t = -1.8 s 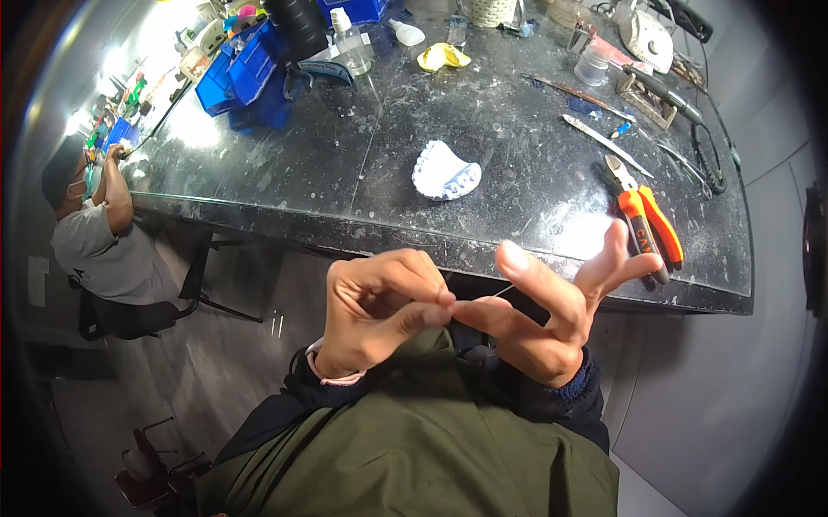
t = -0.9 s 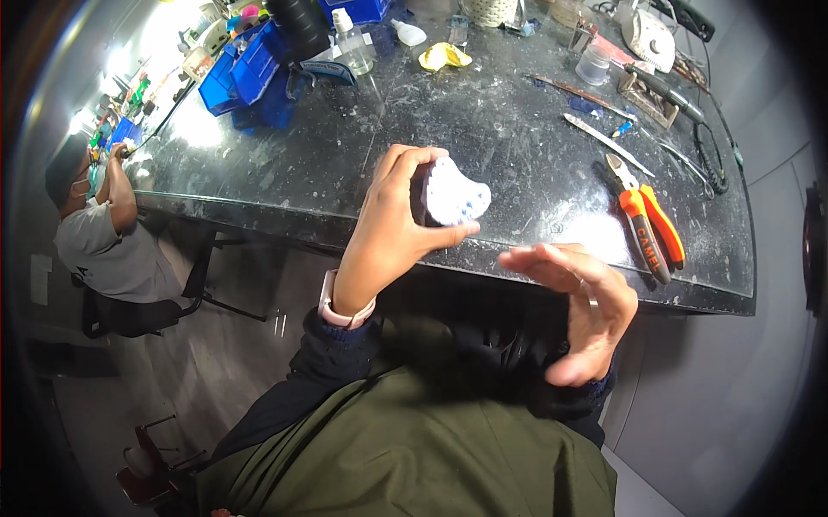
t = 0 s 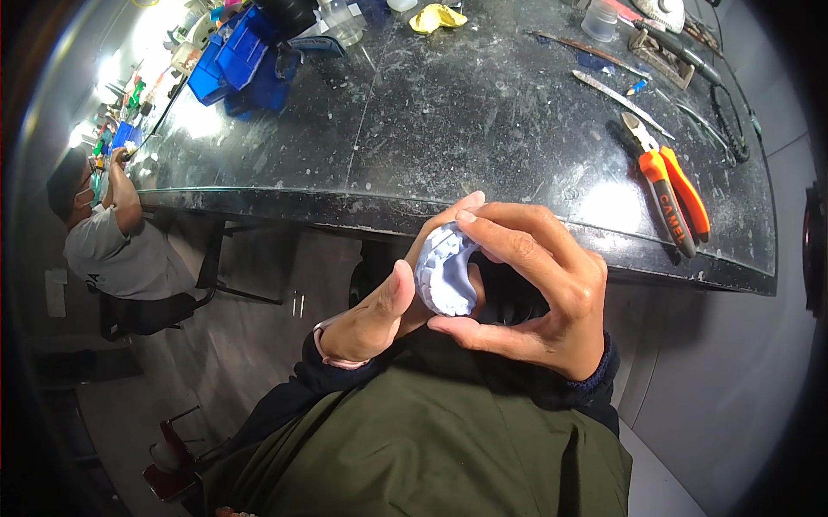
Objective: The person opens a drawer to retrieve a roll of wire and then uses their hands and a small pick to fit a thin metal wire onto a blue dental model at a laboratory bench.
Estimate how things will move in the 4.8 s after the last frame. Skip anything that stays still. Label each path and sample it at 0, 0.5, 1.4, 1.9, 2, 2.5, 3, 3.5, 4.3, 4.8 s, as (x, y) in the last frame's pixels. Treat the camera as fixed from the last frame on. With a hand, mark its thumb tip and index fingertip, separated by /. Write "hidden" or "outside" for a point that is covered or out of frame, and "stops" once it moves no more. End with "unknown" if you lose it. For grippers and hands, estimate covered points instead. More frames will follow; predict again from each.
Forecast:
blue dental model: (445, 270) (451, 273) (452, 278) (458, 283) (457, 284) (459, 286) (457, 282) (464, 282) stops
thin curved metal wire: (431, 249) (434, 255) (433, 260) (434, 272) (433, 273) (436, 275) (431, 270) (443, 270) (438, 284) (437, 287)
left hand: (380, 255)/(468, 198) (409, 273)/(475, 201) (408, 283)/(474, 213) (416, 289)/(475, 222) (417, 293)/(476, 222) (422, 292)/(480, 223) (395, 276)/(475, 242) (381, 303)/(490, 216) (393, 306)/(488, 221) (377, 302)/(490, 224)
right hand: (452, 317)/(474, 218) (456, 314)/(477, 222) (461, 328)/(476, 221) (436, 324)/(450, 241) (438, 319)/(448, 242) (435, 322)/(453, 243) (436, 325)/(458, 229) (430, 342)/(481, 220) (425, 306)/(505, 192) (418, 310)/(488, 202)

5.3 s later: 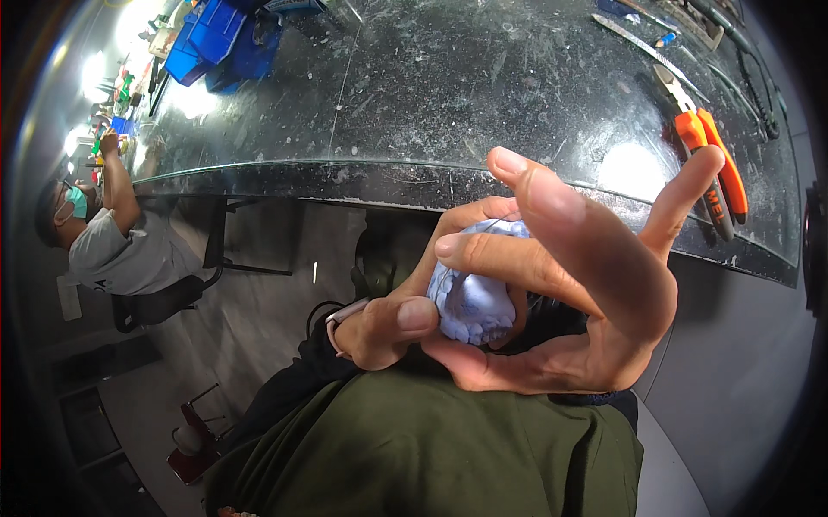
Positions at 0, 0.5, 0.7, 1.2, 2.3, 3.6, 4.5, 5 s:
blue dental model: (475, 283) (466, 268) (465, 266) (491, 284) (474, 318) (472, 81) (464, 74) (464, 74)
thin curved metal wire: (437, 282) (423, 254) (429, 256) (481, 294) (439, 318) (649, 177) (504, 246) (497, 214)
left hand: (363, 277)/(498, 174) (344, 286)/(503, 178) (368, 278)/(496, 171) (470, 330)/(522, 215) (400, 325)/(543, 263) (504, 123)/(440, 38) (491, 255)/(441, 279) (493, 230)/(454, 244)
right hand: (401, 286)/(473, 215) (489, 345)/(645, 189) (478, 340)/(624, 194) (467, 326)/(606, 163) (505, 274)/(644, 170) (643, 183)/(661, 154) (483, 255)/(565, 236) (473, 216)/(526, 214)

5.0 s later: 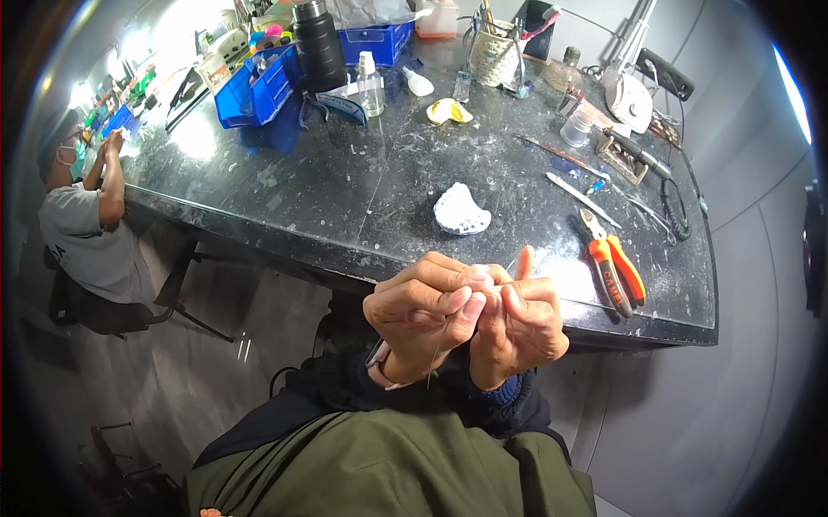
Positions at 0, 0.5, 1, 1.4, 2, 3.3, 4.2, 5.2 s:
blue dental model: (459, 211) (459, 211) (459, 211) (459, 211) (459, 211) (451, 328) (448, 332) (446, 341)
thin curved metal wire: (484, 290) (477, 291) (477, 286) (479, 293) (483, 308) (483, 340) (443, 321) (440, 331)
left hand: (481, 297)/(466, 300) (467, 295)/(461, 294) (467, 293)/(466, 291) (465, 295)/(463, 296) (473, 263)/(473, 222) (402, 296)/(472, 282) (444, 324)/(465, 282) (440, 334)/(468, 299)
right hand: (467, 293)/(498, 290) (467, 291)/(501, 283) (463, 295)/(487, 301) (462, 303)/(492, 308) (460, 323)/(503, 253) (476, 371)/(492, 298) (459, 372)/(463, 298) (459, 379)/(466, 302)

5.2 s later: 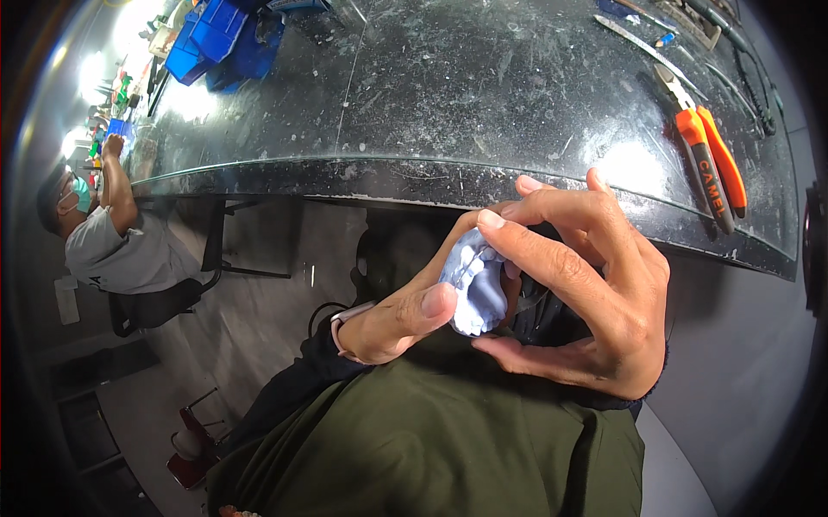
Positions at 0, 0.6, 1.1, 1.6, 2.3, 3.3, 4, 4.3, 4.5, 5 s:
left hand: (445, 288)/(508, 203) (446, 271)/(499, 202) (442, 278)/(509, 210) (445, 277)/(506, 204) (435, 294)/(511, 228) (432, 296)/(503, 214) (427, 287)/(511, 226) (433, 290)/(512, 222) (437, 294)/(518, 216) (430, 286)/(504, 215)
right hand: (498, 332)/(493, 220) (478, 347)/(479, 225) (477, 343)/(479, 225) (461, 346)/(500, 202) (435, 328)/(460, 235) (448, 334)/(488, 214) (445, 318)/(472, 228) (436, 326)/(477, 221) (430, 337)/(483, 215) (438, 329)/(479, 225)

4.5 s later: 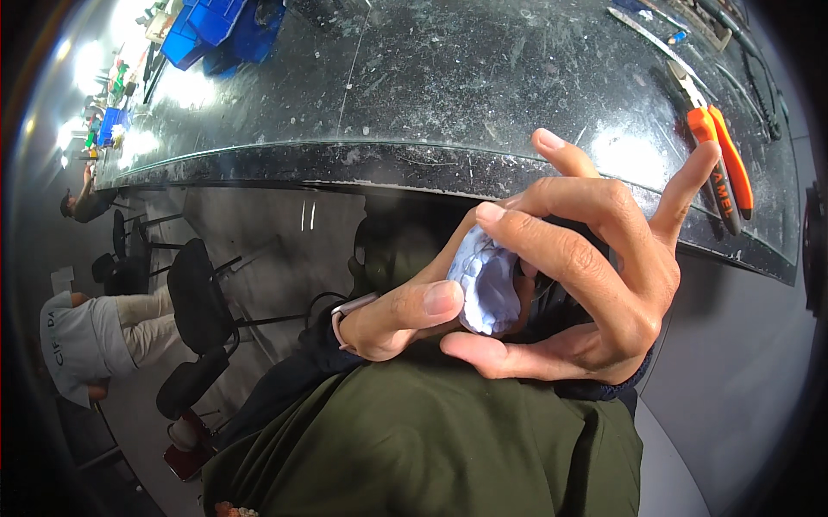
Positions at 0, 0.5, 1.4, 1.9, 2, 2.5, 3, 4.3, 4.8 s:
blue dental model: (486, 278) (486, 279) (489, 280) (484, 278) (479, 279) (481, 281) (460, 280) (489, 302) (489, 301)
thin curved metal wire: (467, 265) (466, 267) (473, 264) (468, 262) (462, 263) (466, 269) (440, 262) (463, 312) (470, 310)
left hand: (447, 289)/(527, 207) (439, 280)/(512, 206) (444, 281)/(529, 212) (438, 287)/(535, 205) (435, 278)/(528, 204) (374, 342)/(544, 216) (341, 305)/(516, 188) (427, 331)/(549, 217) (417, 355)/(552, 220)
right hand: (437, 335)/(498, 205) (446, 325)/(493, 215) (438, 318)/(483, 210) (461, 315)/(485, 226) (433, 330)/(487, 207) (438, 340)/(509, 204) (425, 361)/(477, 312) (427, 277)/(693, 295) (455, 238)/(713, 305)

